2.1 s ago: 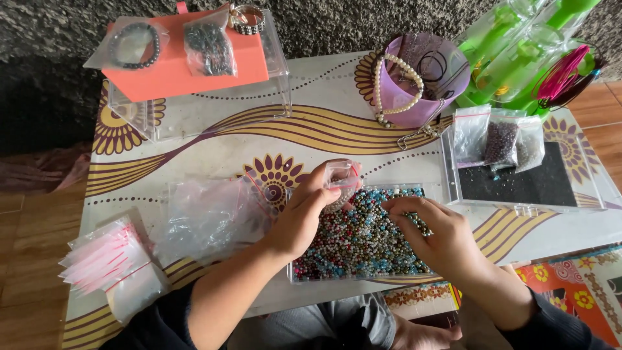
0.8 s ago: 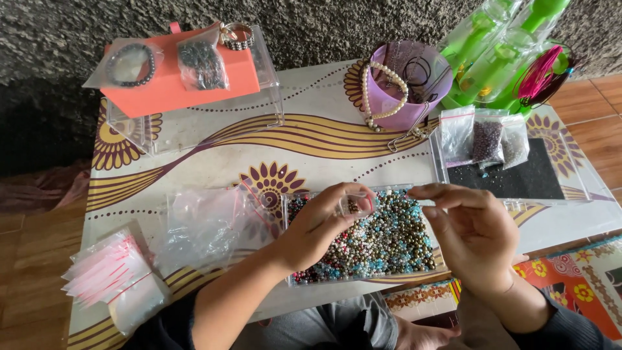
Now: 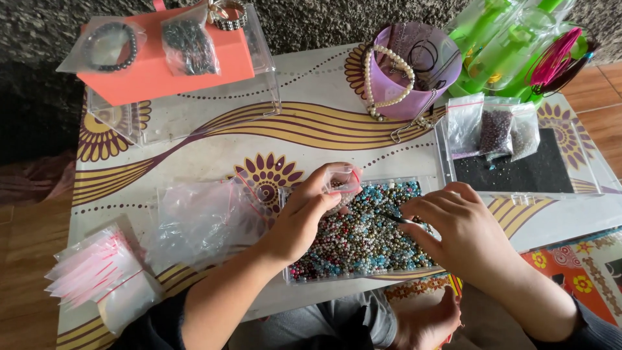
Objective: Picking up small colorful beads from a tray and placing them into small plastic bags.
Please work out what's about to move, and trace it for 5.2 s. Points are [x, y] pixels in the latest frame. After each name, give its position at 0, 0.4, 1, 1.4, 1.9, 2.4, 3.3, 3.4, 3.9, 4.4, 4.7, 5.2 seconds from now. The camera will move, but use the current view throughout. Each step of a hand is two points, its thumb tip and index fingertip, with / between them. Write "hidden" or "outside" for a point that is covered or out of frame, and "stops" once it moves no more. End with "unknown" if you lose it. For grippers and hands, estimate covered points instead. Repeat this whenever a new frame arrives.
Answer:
small clear zip bag of pale beads: [342, 187] [342, 186] [345, 186] [354, 196] [351, 193] [320, 172] [320, 173] [320, 178] [324, 179] [327, 181] stops
small dark metal tweezers: [398, 220] [396, 217] [396, 217] [426, 215] [426, 200] [361, 254] [359, 254] [358, 254] [357, 254] [370, 219] [370, 222] [349, 226]
left hand: [336, 196]/[358, 175] [335, 196]/[358, 174] [338, 199]/[360, 178] [351, 211]/[373, 184] [344, 210]/[371, 188] [313, 182]/[339, 154] [313, 184]/[338, 156] [312, 190]/[338, 160] [317, 193]/[342, 165] [320, 195]/[344, 165] stops
right hand: [402, 226]/[407, 215] [409, 223]/[402, 214] [407, 220]/[400, 212] [428, 218]/[422, 209] [427, 210]/[428, 192] [366, 254]/[361, 247] [308, 349]/[295, 334] outside [362, 259]/[354, 248] [380, 224]/[374, 216] [374, 230]/[367, 218] [349, 231]/[347, 219]

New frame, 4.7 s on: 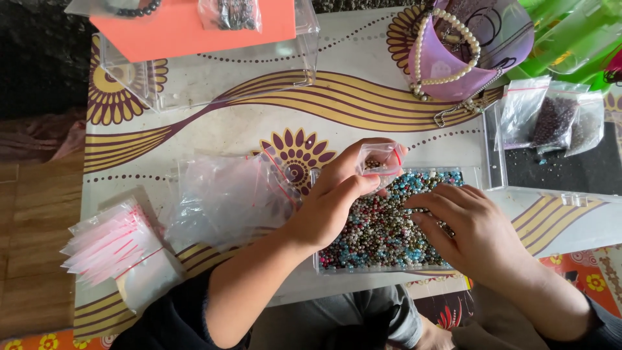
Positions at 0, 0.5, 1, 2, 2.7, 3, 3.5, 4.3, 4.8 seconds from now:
small clear zip bag of pale beads: [380, 165] [379, 165] [382, 164] [374, 161] [407, 192] [383, 160] [368, 154] [400, 178] [381, 162]
small dark metal tweezers: [412, 210] [390, 213] [406, 221] [388, 214] [450, 197] [433, 201] [383, 209] [433, 202] [430, 199]
left hand: [373, 181]/[399, 152] [372, 182]/[398, 151] [373, 185]/[402, 152] [367, 177]/[396, 151] [394, 211]/[425, 179] [374, 174]/[403, 149] [361, 167]/[389, 137] [397, 195]/[422, 167] [375, 176]/[405, 150]
right hand: [417, 219]/[409, 206] [389, 218]/[388, 205] [406, 227]/[405, 213] [388, 218]/[387, 206] [439, 206]/[446, 191] [426, 212]/[430, 194] [383, 215]/[381, 206] [426, 211]/[432, 195] [423, 210]/[428, 194]

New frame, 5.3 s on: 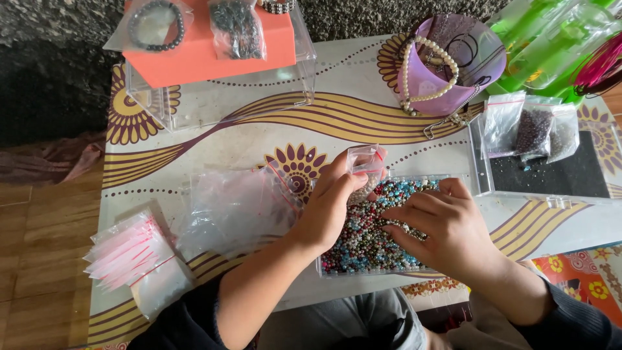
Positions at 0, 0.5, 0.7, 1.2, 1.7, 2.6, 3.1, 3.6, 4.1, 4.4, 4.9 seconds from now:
small clear zip bag of pale beads: [364, 169] [366, 172] [368, 173] [399, 199] [364, 169] [387, 185] [361, 165] [358, 166] [386, 183] [402, 204] [357, 165]
small dark metal tweezers: [392, 222] [390, 223] [385, 225] [426, 207] [396, 219] [445, 194] [403, 207] [402, 210] [440, 212] [443, 205] [374, 233]
left hand: [359, 179]/[382, 158] [363, 181]/[385, 159] [364, 182]/[387, 159] [394, 213]/[418, 191] [358, 179]/[383, 153] [379, 202]/[407, 177] [357, 171]/[376, 145] [356, 172]/[374, 145] [389, 192]/[406, 176] [397, 219]/[420, 199] [352, 176]/[375, 148]
right hand: [390, 225]/[389, 216] [389, 226]/[389, 219] [386, 227]/[384, 222] [420, 215]/[428, 199] [398, 224]/[393, 216] [434, 206]/[438, 188] [400, 207]/[397, 199] [401, 212]/[398, 205] [434, 219]/[439, 206] [432, 217]/[440, 196] [376, 237]/[370, 230]

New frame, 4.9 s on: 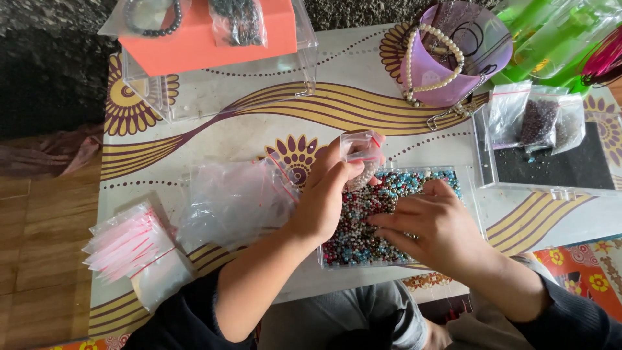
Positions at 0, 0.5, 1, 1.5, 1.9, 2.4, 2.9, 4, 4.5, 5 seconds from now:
small clear zip bag of pale beads: [362, 157] [361, 157] [363, 158] [364, 159] [401, 190] [364, 165] [372, 165] [372, 165] [399, 189] [377, 167]
small dark metal tweezers: [378, 227] [395, 239] [396, 230] [397, 231] [446, 195] [396, 234] [395, 235] [399, 232] [449, 216] [412, 241]
left hand: [356, 168]/[380, 140] [356, 168]/[379, 141] [358, 168]/[380, 141] [360, 169]/[381, 142] [389, 208]/[419, 185] [357, 167]/[386, 143] [363, 172]/[395, 147] [365, 173]/[393, 148] [392, 204]/[417, 181] [367, 180]/[396, 153]
right hand: [380, 230]/[374, 223] [401, 245]/[391, 239] [400, 234]/[393, 230] [403, 236]/[393, 231] [439, 209]/[443, 186] [404, 237]/[392, 229] [402, 238]/[392, 231] [408, 235]/[398, 229] [447, 222]/[444, 209] [417, 244]/[405, 237]

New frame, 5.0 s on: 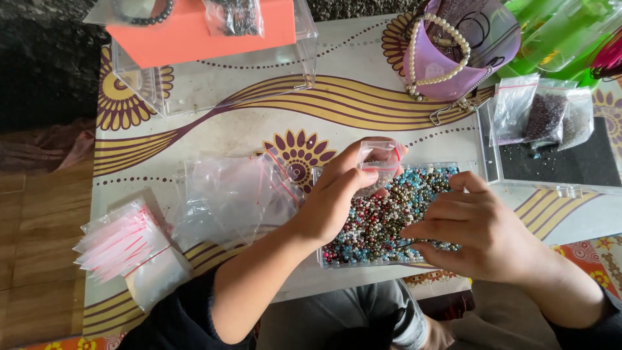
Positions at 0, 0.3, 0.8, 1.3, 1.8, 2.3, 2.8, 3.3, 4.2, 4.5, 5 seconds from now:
small clear zip bag of pale beads: [378, 164] [381, 166] [379, 166] [379, 167] [414, 199] [383, 165] [384, 165] [383, 166] [393, 173] [391, 171] [389, 170]
small dark metal tweezers: [414, 240] [406, 234] [403, 230] [409, 232] [443, 205] [424, 218] [419, 216] [419, 217] [448, 215] [427, 210] [431, 200]
left hand: [368, 177]/[398, 149] [372, 180]/[401, 150] [370, 178]/[399, 151] [370, 180]/[399, 152] [403, 211]/[434, 191] [374, 177]/[403, 150] [376, 178]/[405, 151] [376, 179]/[404, 152] [386, 189]/[415, 163] [380, 188]/[412, 158] [379, 187]/[410, 160]
right hand: [420, 242]/[407, 235] [413, 238]/[402, 231] [410, 234]/[400, 224] [412, 233]/[405, 227] [449, 215]/[445, 196] [426, 220]/[421, 216] [420, 218]/[416, 212] [422, 219]/[416, 212] [447, 221]/[445, 205] [428, 212]/[426, 209] [432, 204]/[429, 197]

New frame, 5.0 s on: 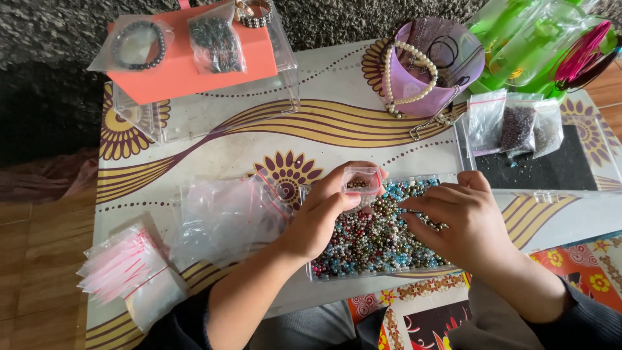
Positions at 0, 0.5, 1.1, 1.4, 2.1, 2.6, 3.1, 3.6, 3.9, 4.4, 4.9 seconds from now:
small clear zip bag of pale beads: [362, 185] [390, 210] [364, 185] [363, 185] [365, 180] [362, 179] [393, 203] [357, 144] [316, 148] [301, 148] [344, 165]
small dark metal tweezers: [407, 211] [418, 213] [413, 205] [416, 205] [424, 208] [412, 211] [424, 206] [458, 139] [429, 162] [420, 185] [431, 175]
left hand: [353, 202]/[381, 174] [376, 227]/[405, 202] [356, 202]/[386, 174] [355, 200]/[386, 174] [359, 195]/[383, 170] [355, 195]/[382, 170] [385, 216]/[406, 189] [363, 143]/[375, 121] [319, 143]/[323, 116] [305, 148]/[310, 119] [347, 164]/[354, 130]
right hand: [409, 215]/[405, 209] [419, 223]/[418, 202] [414, 214]/[409, 207] [416, 212]/[411, 207] [424, 212]/[421, 207] [412, 213]/[410, 209] [424, 212]/[420, 197] [460, 141]/[458, 130] [435, 167]/[424, 157] [427, 191]/[423, 180] [435, 185]/[419, 172]

